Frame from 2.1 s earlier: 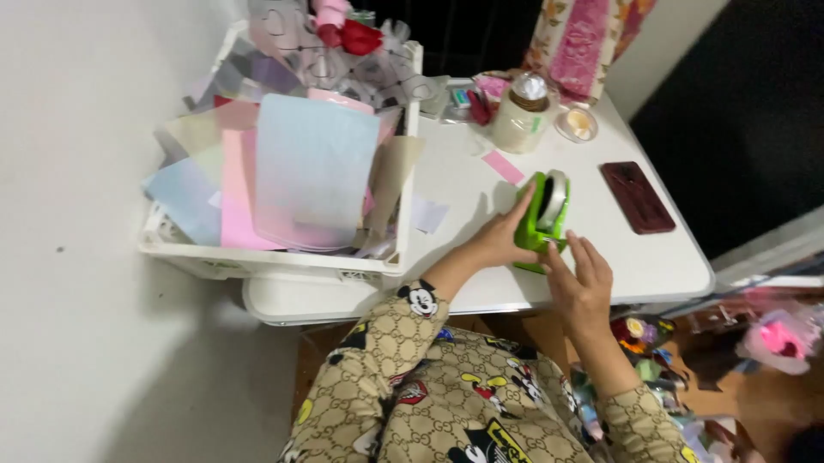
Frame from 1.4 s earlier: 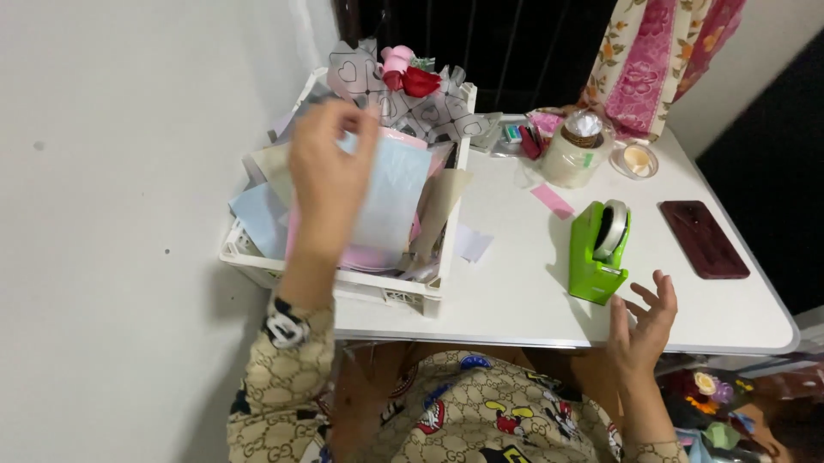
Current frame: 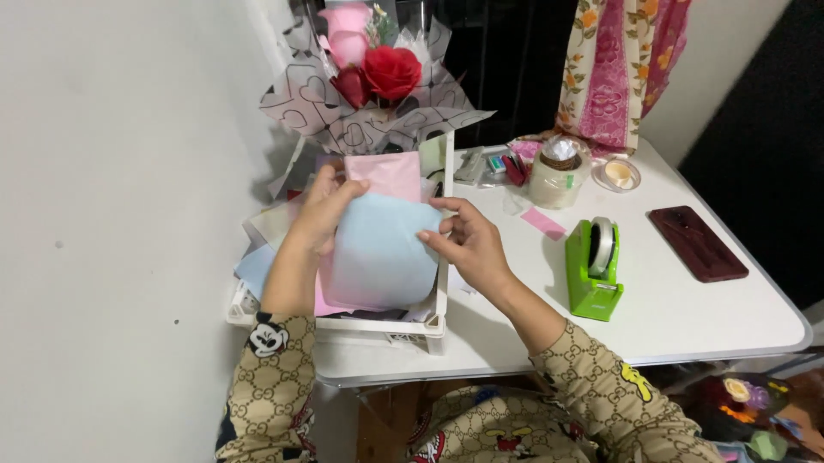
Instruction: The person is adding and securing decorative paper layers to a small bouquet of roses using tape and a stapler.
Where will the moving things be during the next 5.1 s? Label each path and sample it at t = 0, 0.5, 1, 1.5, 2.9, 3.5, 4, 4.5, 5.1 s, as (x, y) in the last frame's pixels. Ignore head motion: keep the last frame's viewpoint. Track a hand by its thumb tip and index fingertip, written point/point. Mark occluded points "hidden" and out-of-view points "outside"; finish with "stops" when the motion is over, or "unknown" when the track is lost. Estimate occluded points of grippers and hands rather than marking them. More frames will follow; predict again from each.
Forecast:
rose bouquet in heart-patterned wrap: (377, 109) (524, 131) (555, 155) (558, 151) (570, 160) stops
light blue translucent paper sheet: (384, 251) (686, 267) (762, 332) (688, 334) (606, 323) (586, 326) (552, 352) (560, 375) (549, 346)
left hand: (367, 189)/(355, 170) (500, 204)/(503, 183) (526, 194)/(525, 176) (528, 207)/(527, 177) (566, 315)/(566, 256) (578, 294)/(569, 228) (551, 269)/(559, 279) (573, 312)/(567, 276) (569, 298)/(570, 294)
right hand: (424, 236)/(434, 205) (783, 284)/(808, 271) outside (764, 350)/(782, 328) (636, 324)/(640, 310) (604, 303)/(596, 291) (595, 315)/(593, 309) (614, 335)/(604, 329) (592, 299)/(593, 284)

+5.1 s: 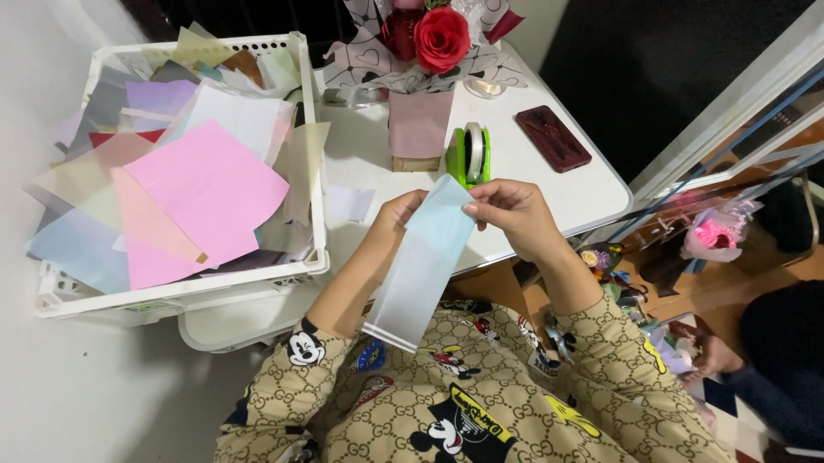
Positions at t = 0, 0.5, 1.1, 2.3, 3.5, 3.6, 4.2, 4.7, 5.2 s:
rose bouquet in heart-patterned wrap: (425, 64) (425, 64) (425, 64) (425, 64) (438, 67) (440, 68) (441, 83) (449, 91) (449, 94)
light blue translucent paper sheet: (422, 264) (417, 252) (414, 253) (449, 242) (419, 203) (425, 208) (428, 208) (435, 219) (423, 227)
left hand: (442, 213)/(444, 209) (443, 203)/(438, 202) (433, 214)/(431, 207) (420, 129)/(363, 106) (402, 129)/(381, 92) (432, 165)/(399, 100) (443, 177)/(410, 112) (439, 186)/(415, 124) (427, 189)/(410, 144)
right hand: (464, 211)/(464, 196) (462, 206)/(471, 191) (452, 219)/(451, 197) (495, 194)/(495, 193) (462, 146)/(461, 136) (464, 145)/(465, 134) (460, 150)/(458, 142) (465, 158)/(467, 150) (460, 159)/(471, 154)

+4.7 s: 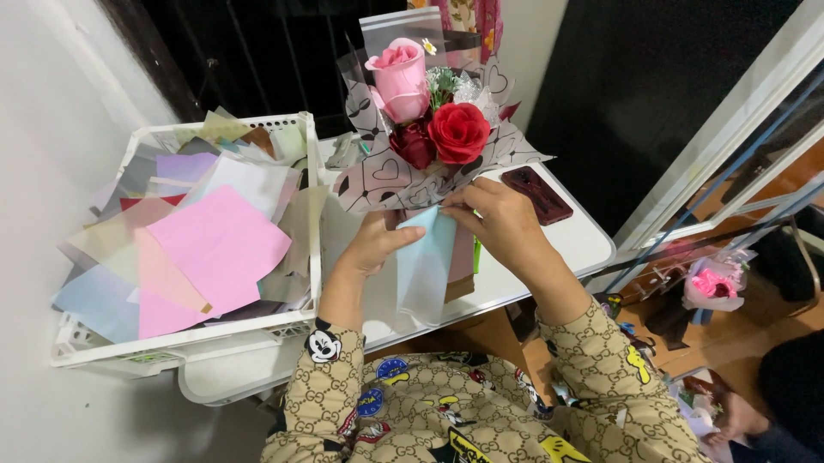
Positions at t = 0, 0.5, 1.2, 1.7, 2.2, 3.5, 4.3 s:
rose bouquet in heart-patterned wrap: (434, 154) (435, 156) (437, 157) (461, 178) (492, 191) (531, 257) (516, 265)
light blue translucent paper sheet: (425, 264) (415, 271) (422, 268) (425, 291) (427, 288) (409, 270) (403, 271)
left hand: (429, 235)/(407, 181) (418, 238)/(403, 199) (428, 227)/(406, 188) (432, 240)/(425, 205) (424, 230)/(388, 187) (486, 281)/(487, 255) (453, 318)/(484, 274)
right hand: (447, 208)/(448, 202) (442, 209)/(451, 205) (448, 206)/(473, 199) (472, 233)/(492, 204) (486, 241)/(510, 228) (497, 272)/(483, 284) (487, 293)/(471, 296)

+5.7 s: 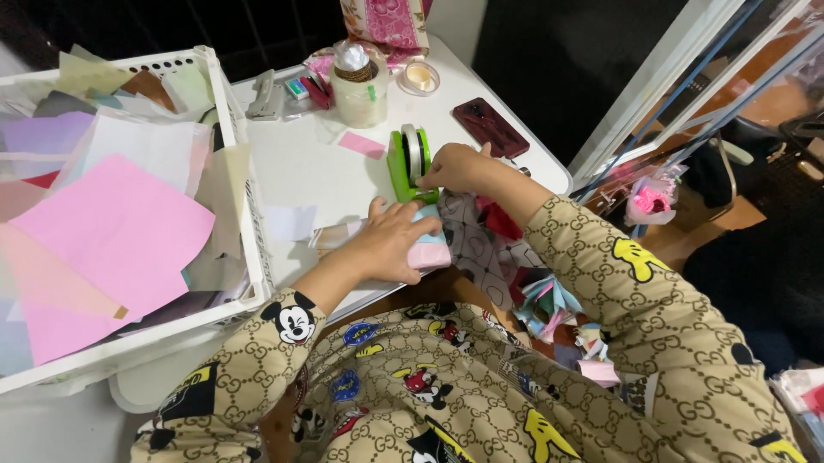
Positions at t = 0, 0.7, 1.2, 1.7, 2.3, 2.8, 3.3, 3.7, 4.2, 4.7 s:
rose bouquet in heart-patterned wrap: (474, 231) (476, 226) (480, 213) (477, 214) (482, 216) stops
light blue translucent paper sheet: (354, 235) (354, 234) (356, 234) (355, 234) (357, 234) (356, 232) (356, 235) (365, 240) (421, 230) (419, 231)
left hand: (414, 279)/(432, 238) (416, 279)/(435, 237) (418, 277)/(438, 234) (418, 277)/(432, 237) (421, 276)/(434, 229) (421, 276)/(445, 221) (423, 273)/(446, 219) (429, 278)/(447, 224) (454, 262)/(444, 181) (424, 206)/(433, 187)
right hand: (417, 183)/(431, 184) (422, 181)/(432, 174) (468, 239)/(467, 248) (463, 265)/(465, 267) (458, 270)/(458, 274) (457, 266)/(462, 267) (449, 281)/(454, 281) (456, 234)/(452, 258) (447, 224)/(446, 245) (453, 229)/(451, 247)

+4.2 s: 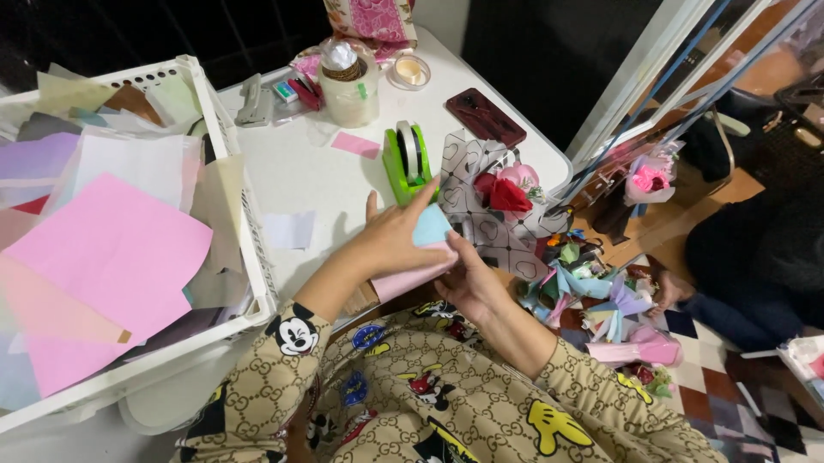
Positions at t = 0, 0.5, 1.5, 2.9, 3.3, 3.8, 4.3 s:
rose bouquet in heart-patterned wrap: (483, 216) (484, 218) (496, 231) (504, 234) stops
light blue translucent paper sheet: (418, 234) (416, 235) (423, 249) (425, 250) (428, 252) (454, 253) (436, 257)
left hand: (454, 265)/(438, 182) (420, 208)/(427, 188) (422, 202)/(426, 198) (428, 203)/(431, 195) (418, 203)/(425, 186) (454, 253)/(456, 233) (431, 214)/(437, 196)
right hand: (444, 227)/(445, 246) (450, 232)/(450, 248) (467, 250)/(461, 263) (478, 250)/(467, 263) (482, 255)/(468, 267) (485, 258)/(468, 268) (481, 262)/(465, 270)

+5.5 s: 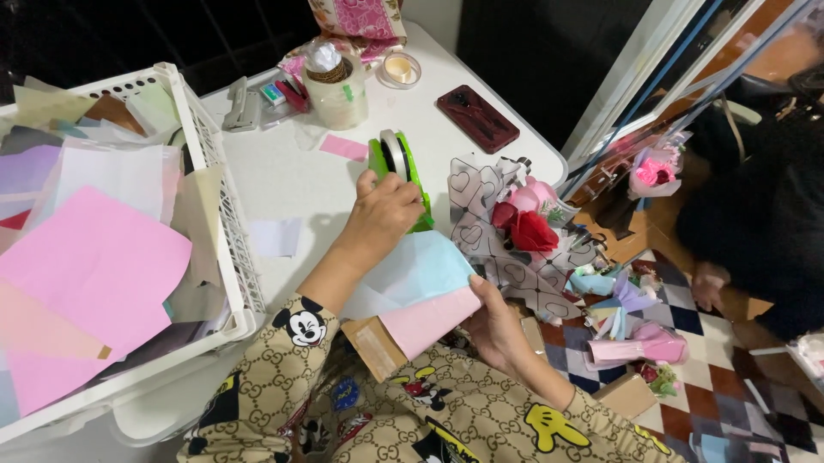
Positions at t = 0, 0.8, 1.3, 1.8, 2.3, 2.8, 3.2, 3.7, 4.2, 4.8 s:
rose bouquet in heart-patterned wrap: (500, 251) (504, 243) (476, 212) (456, 179) (443, 166) (436, 133) (393, 108) (358, 40) (366, 10) (354, 53)
light blue translucent paper sheet: (415, 274) (411, 295) (430, 308) (461, 315) (428, 311) (400, 253) (370, 227) (298, 151) (314, 124) (329, 140)
green tape dispenser: (397, 170) (397, 170) (397, 170) (397, 170) (397, 170) (397, 170) (397, 170) (397, 170) (416, 174) (414, 166)
left hand: (421, 203)/(416, 215) (416, 205)/(410, 222) (408, 215)/(404, 227) (398, 229)/(400, 236) (386, 227)/(392, 239) (354, 201)/(347, 175) (388, 186)/(342, 133) (325, 249)/(293, 245) (433, 219)/(393, 166) (426, 243)/(404, 196)
right hand: (474, 276)/(455, 282) (483, 273)/(467, 279) (489, 237)/(476, 256) (478, 217)/(458, 235) (469, 218)/(441, 237) (440, 206)/(433, 172) (395, 186)/(384, 128) (347, 113)/(359, 63) (362, 81)/(375, 31) (375, 115)/(374, 62)

